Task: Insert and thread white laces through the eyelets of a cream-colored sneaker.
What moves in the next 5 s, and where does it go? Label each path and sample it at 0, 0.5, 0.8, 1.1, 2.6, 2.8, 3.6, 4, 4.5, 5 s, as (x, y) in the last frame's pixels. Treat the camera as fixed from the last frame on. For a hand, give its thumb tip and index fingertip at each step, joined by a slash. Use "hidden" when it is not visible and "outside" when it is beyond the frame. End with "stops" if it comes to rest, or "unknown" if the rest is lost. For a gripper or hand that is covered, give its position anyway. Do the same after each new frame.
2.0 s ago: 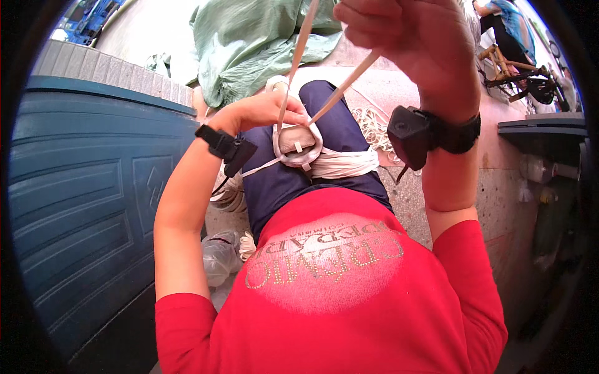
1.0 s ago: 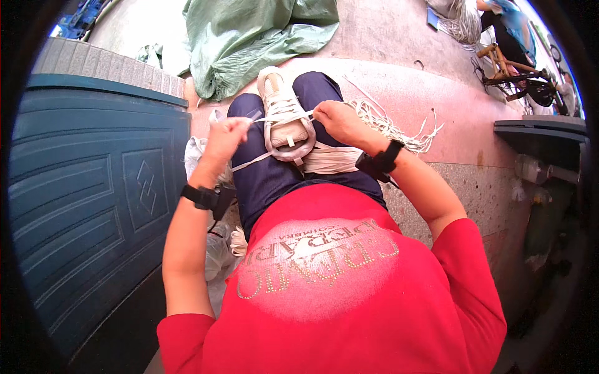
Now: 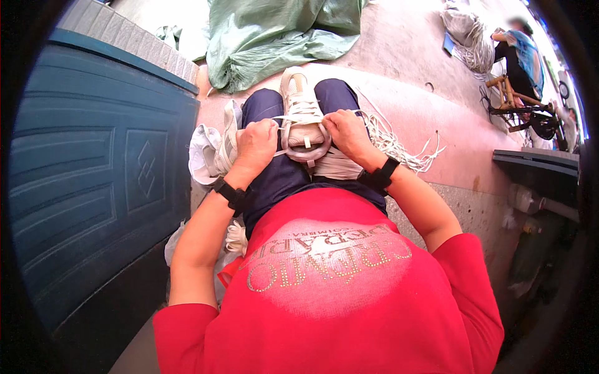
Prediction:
cream sneaker: (303, 117) (302, 116) (302, 116) (315, 154) stops
cream sneaker: (227, 138) (227, 138) (227, 138) (227, 138) (225, 145) (225, 145) (299, 123) (307, 113) (299, 107) (306, 114)
white shoelace: (301, 114) (304, 112) (304, 112) (311, 103) (312, 108) (312, 108) (312, 108) (312, 108) hidden hidden
white shoelace: hidden hidden hidden hidden (467, 102) (448, 108) (390, 128) (357, 129) (353, 119) (350, 119)
left hand: (276, 126)/(271, 125) (287, 136)/(287, 128) (289, 137)/(289, 134) (303, 94)/(299, 92) (226, 171)/(222, 155) (226, 168)/(223, 153) (303, 177)/(304, 159) (300, 165)/(306, 150) (275, 133)/(268, 134) (292, 141)/(284, 134)
right hand: (327, 123)/(329, 126) (325, 126)/(325, 120) (328, 131)/(327, 129) (314, 92)/(315, 85) (543, 107)/(540, 86) unknown

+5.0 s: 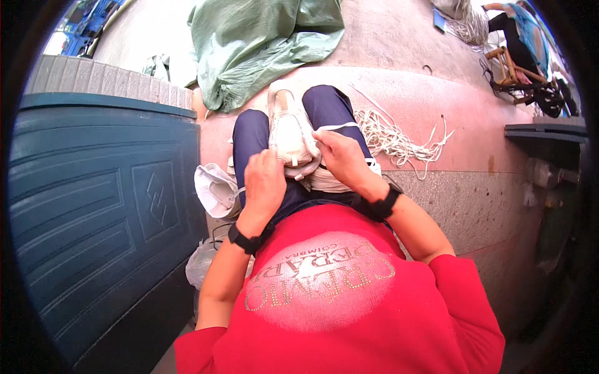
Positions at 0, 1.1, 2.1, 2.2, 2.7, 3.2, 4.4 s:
white shoelace: (335, 127) (409, 103) (351, 67) (344, 70) (305, 113) (287, 115) (286, 116)
bundle of white laces: (332, 180) (332, 180) (362, 170) (358, 169) (340, 177) stops
left hand: (281, 159)/(274, 152) (345, 149)/(345, 141) (342, 193)/(342, 180) (334, 190)/(330, 184) (291, 179)/(291, 174) (282, 129)/(275, 118) (276, 124)/(277, 119)
right hand: (317, 148)/(313, 142) (483, 29)/(481, 33) (359, 70)/(357, 75) (351, 72)/(349, 76) (308, 115)/(310, 115) (297, 116)/(303, 117) (296, 119)/(296, 117)

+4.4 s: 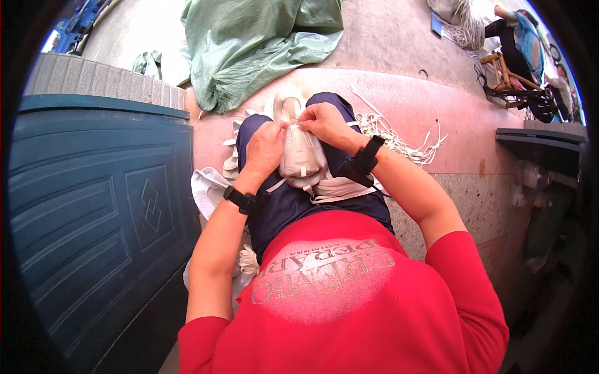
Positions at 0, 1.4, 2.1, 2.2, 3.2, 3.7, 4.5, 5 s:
cream sneaker: (298, 136) (285, 133) (295, 135) (295, 135) (299, 136) (301, 136) (298, 142) (296, 142)
white shoelace: (293, 122) (385, 174) (298, 114) (298, 114) (300, 123) (305, 126) (305, 113) (316, 135)
left hand: (283, 131)/(283, 126) (31, 243)/(28, 233) (301, 122)/(304, 120) (300, 122)/(304, 120) (306, 132)/(296, 132) (306, 165)/(304, 170) (300, 107)/(296, 106) (293, 114)/(291, 111)
right hand: (302, 126)/(302, 123) (563, 142)/(561, 135) (315, 123)/(312, 117) (315, 123)/(312, 118) (311, 129)/(310, 125) (339, 170)/(338, 172) (313, 134)/(324, 141) (370, 155)/(374, 159)

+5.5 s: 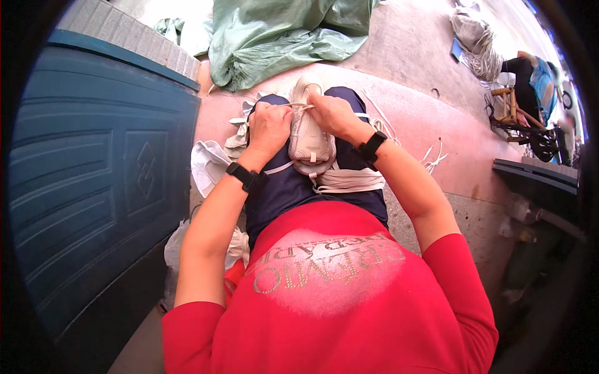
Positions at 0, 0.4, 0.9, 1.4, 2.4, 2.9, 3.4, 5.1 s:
cream sneaker: (309, 126) (311, 126) (315, 126) (321, 121) (304, 152) (320, 140) (320, 140) (319, 135)
white shoelace: (299, 107) (304, 103) (313, 115) (317, 122) (329, 140) (309, 121) (301, 141) (374, 84)
left hand: (292, 114)/(289, 112) (295, 107)/(291, 107) (307, 121)/(303, 107) (314, 121)/(311, 121) (329, 120)/(329, 118) (318, 130)/(322, 135) (281, 111)/(284, 103) (315, 109)/(312, 107)
right hand: (308, 114)/(313, 109) (307, 105)/(313, 105) (316, 121)/(316, 120) (326, 123)/(321, 119) (349, 116)/(335, 112) (323, 125)/(308, 122) (338, 140)/(328, 140) unknown

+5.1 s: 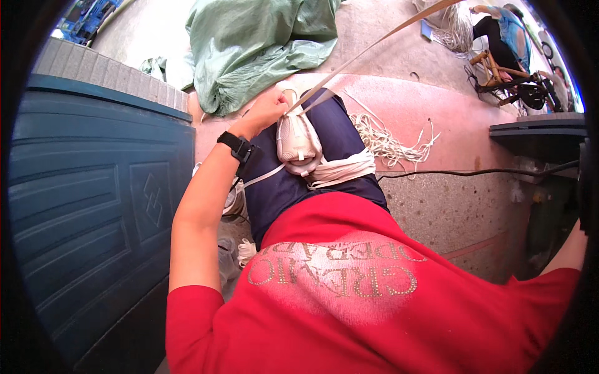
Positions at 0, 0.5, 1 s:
white shoelace: (337, 73) (347, 74) (314, 116)
left hand: (289, 108)/(287, 107) (303, 103)/(299, 83) unknown

